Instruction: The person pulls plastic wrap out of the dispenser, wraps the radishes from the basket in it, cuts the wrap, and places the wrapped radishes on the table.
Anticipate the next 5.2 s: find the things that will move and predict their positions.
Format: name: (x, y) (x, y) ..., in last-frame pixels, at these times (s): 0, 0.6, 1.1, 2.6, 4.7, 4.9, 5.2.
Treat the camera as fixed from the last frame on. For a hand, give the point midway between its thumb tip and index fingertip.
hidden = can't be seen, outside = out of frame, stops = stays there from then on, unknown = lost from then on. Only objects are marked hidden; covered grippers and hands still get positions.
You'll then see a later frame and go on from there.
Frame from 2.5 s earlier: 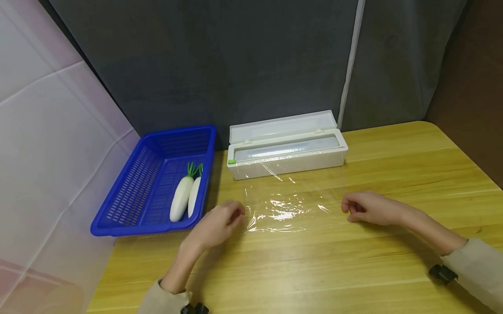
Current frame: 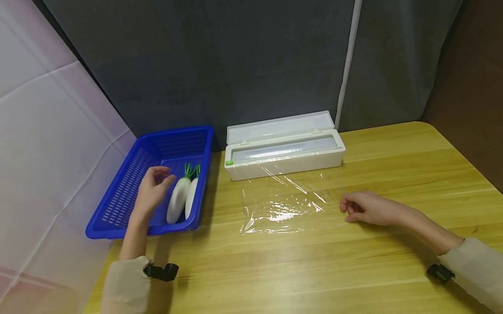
white radish with green leaves: (178, 199) (178, 199) (178, 199) (175, 192) (193, 155) (197, 155) hidden
left hand: (161, 172) (164, 177) (167, 186) (165, 198) (182, 160) (187, 160) unknown

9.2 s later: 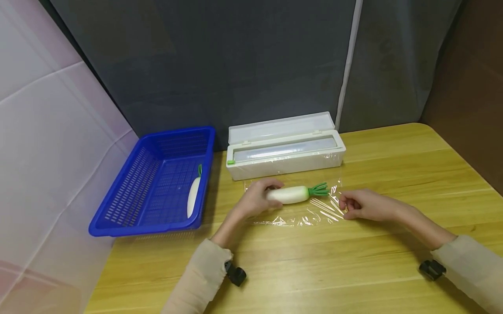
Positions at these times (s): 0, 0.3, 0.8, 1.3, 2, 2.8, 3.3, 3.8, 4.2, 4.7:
clear plastic wrap sheet: (295, 206) (295, 206) (294, 206) (293, 206) (293, 205) (294, 204) (294, 198) (294, 190) (294, 186) hidden
left hand: (272, 195) (271, 194) (260, 193) (246, 194) (239, 216) (236, 219) (234, 211) (231, 203) (230, 196) unknown
right hand: (331, 213) (331, 212) (331, 213) (331, 213) (334, 221) (335, 217) (335, 209) (336, 192) (335, 186) unknown

